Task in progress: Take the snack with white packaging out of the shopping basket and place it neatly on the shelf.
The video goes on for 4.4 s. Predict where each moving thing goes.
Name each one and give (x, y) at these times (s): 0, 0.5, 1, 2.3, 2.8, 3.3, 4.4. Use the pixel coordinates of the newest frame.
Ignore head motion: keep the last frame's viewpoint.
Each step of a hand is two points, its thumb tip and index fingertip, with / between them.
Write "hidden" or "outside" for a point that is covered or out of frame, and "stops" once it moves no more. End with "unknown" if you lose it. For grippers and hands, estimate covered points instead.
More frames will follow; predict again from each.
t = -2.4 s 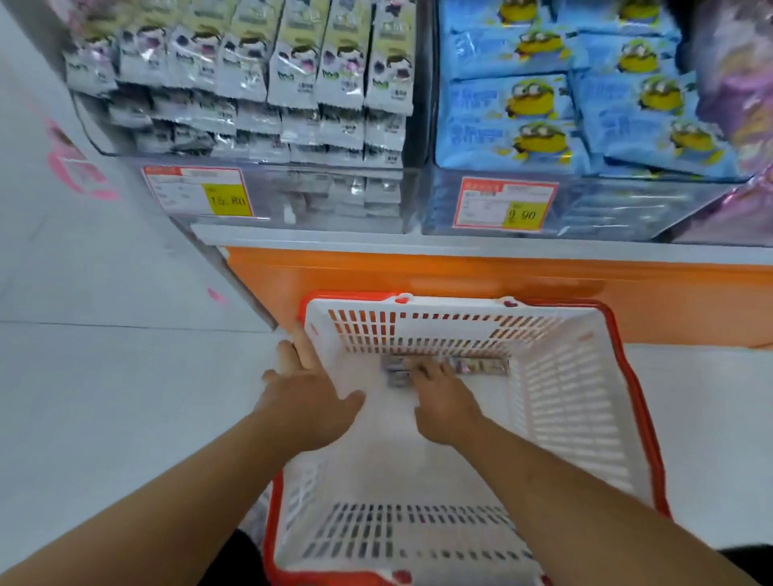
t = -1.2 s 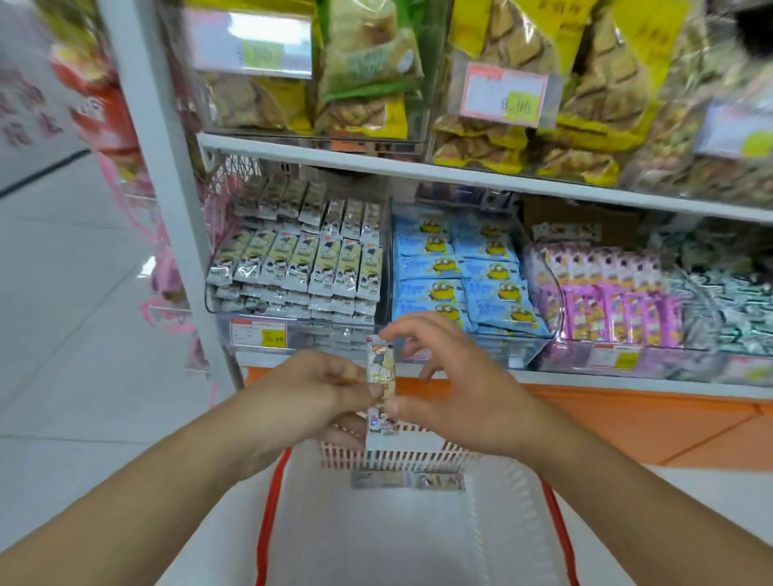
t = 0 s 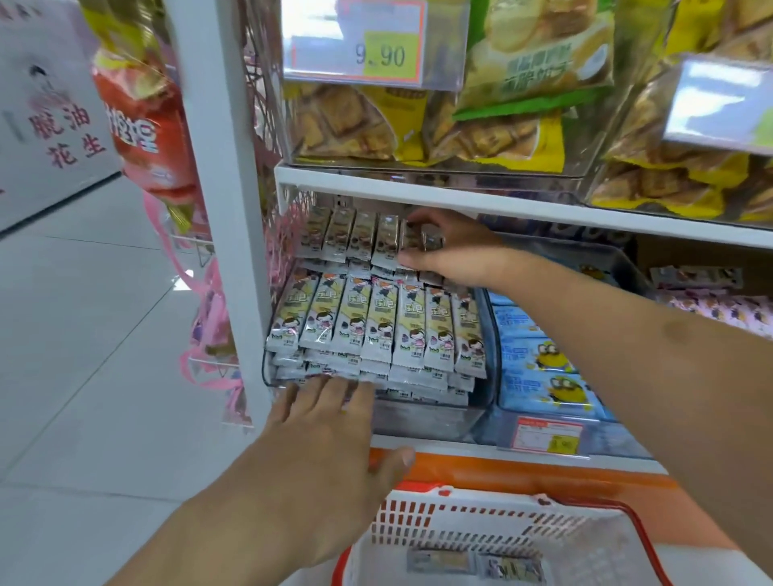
white snack packet: (440, 562) (440, 562) (440, 562) (504, 525) (495, 468) (488, 342) (436, 246)
left hand: (413, 444)/(378, 367) (467, 500)/(443, 409) outside/(346, 506) (520, 521)/(500, 508) (542, 513)/(531, 511) (446, 410)/(430, 386) (466, 459)/(453, 407)
right hand: (395, 252)/(406, 217) (454, 306)/(455, 273) outside/(468, 560) (528, 531)/(485, 515) (522, 512)/(502, 421) (488, 369)/(501, 296) (485, 354)/(483, 313)

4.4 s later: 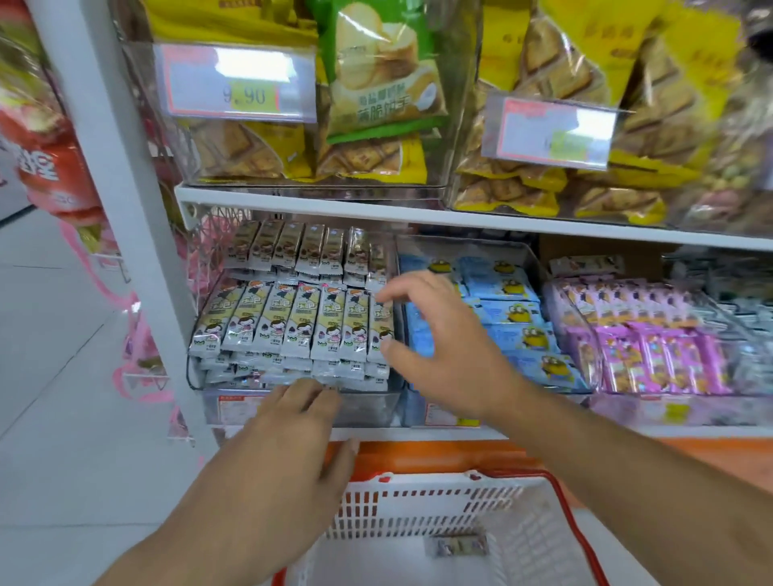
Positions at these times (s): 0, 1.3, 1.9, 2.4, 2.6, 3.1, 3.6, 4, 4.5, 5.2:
white snack packet: (459, 546) (478, 571) (387, 521) (433, 560) (418, 520) (384, 260) (375, 250) (376, 252) (376, 250) (358, 246)
left hand: (363, 432)/(358, 391) (356, 578)/(291, 499) (389, 484)/(381, 528) (420, 438)/(434, 468) (412, 406)/(428, 443) (340, 378)/(339, 376) (346, 383)/(349, 374) (348, 386)/(339, 389) (350, 389)/(349, 387) (281, 357)/(307, 318)
right hand: (384, 342)/(380, 306) outside outside outside/(401, 416) (398, 558)/(398, 389) (368, 277)/(390, 241) (367, 261)/(373, 222) (366, 260)/(382, 226) (367, 260)/(381, 221) (375, 323)/(370, 273)

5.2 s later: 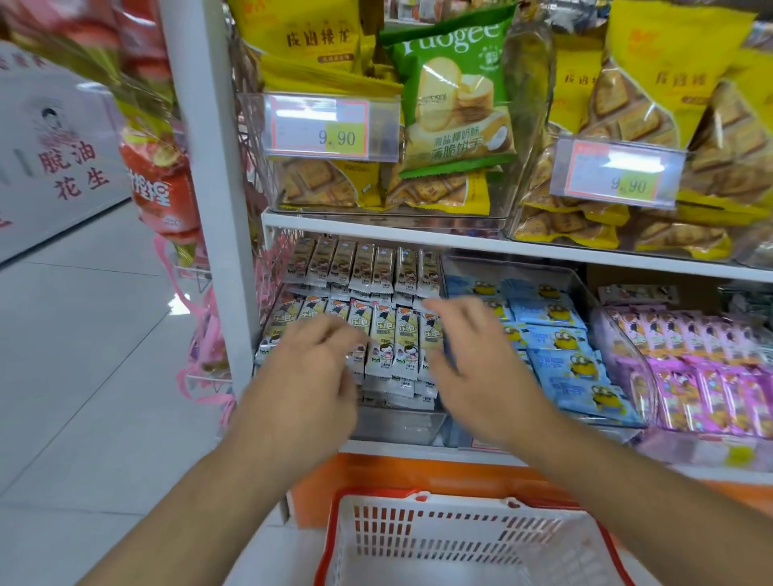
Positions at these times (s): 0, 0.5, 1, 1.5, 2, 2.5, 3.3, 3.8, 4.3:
left hand: (341, 371)/(366, 335) (337, 384)/(333, 313) (344, 388)/(348, 308) (353, 390)/(356, 315) (350, 391)/(353, 317) (355, 386)/(357, 315) (361, 281)/(355, 258) (357, 285)/(349, 250) (412, 307)/(409, 273)
right hand: (429, 344)/(425, 295) (371, 423)/(378, 331) (390, 413)/(388, 326) (389, 413)/(390, 321) (389, 411)/(394, 322) (391, 401)/(396, 319) (369, 287)/(389, 255) (376, 292)/(393, 250) (471, 319)/(476, 275)

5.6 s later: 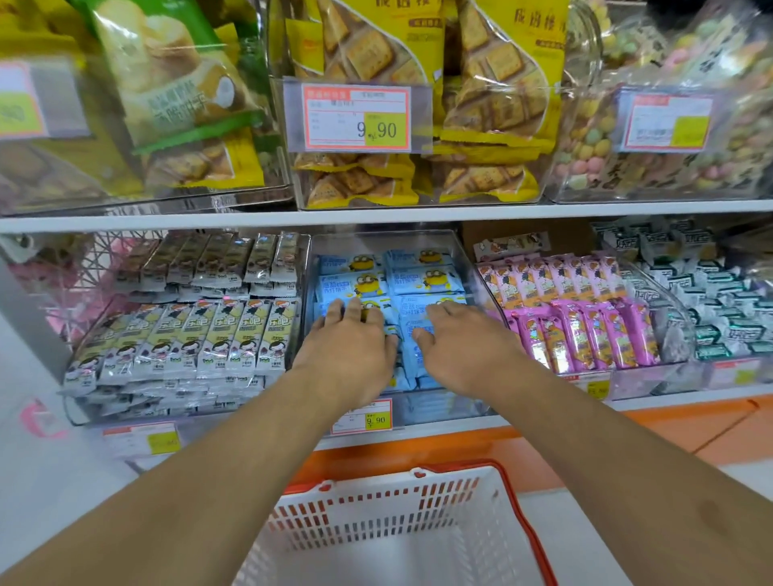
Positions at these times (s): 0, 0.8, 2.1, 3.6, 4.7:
left hand: (388, 332)/(367, 310) (395, 337)/(385, 296) (398, 305)/(385, 285) (399, 331)/(391, 294) (394, 434)/(398, 372)
right hand: (421, 328)/(436, 313) (422, 345)/(416, 308) (416, 306)/(414, 268) (417, 337)/(420, 304) (456, 437)/(425, 357)

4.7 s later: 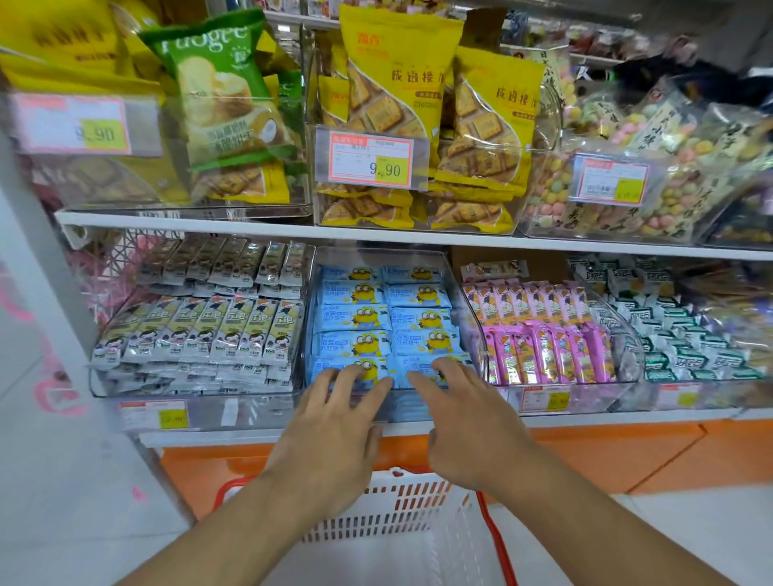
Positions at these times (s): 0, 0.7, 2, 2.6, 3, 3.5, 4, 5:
left hand: (379, 422)/(386, 370) (387, 421)/(397, 369) (377, 397)/(381, 370) (384, 375)/(386, 341) (380, 333)/(374, 299) (380, 317)/(370, 290) (380, 320)/(362, 286) (174, 363)/(127, 311)
right hand: (432, 429)/(411, 359) (433, 419)/(411, 354) (436, 386)/(426, 363) (415, 360)/(413, 324) (411, 341)/(412, 318) (398, 316)/(404, 288) (404, 310)/(411, 285) (238, 382)/(236, 316)

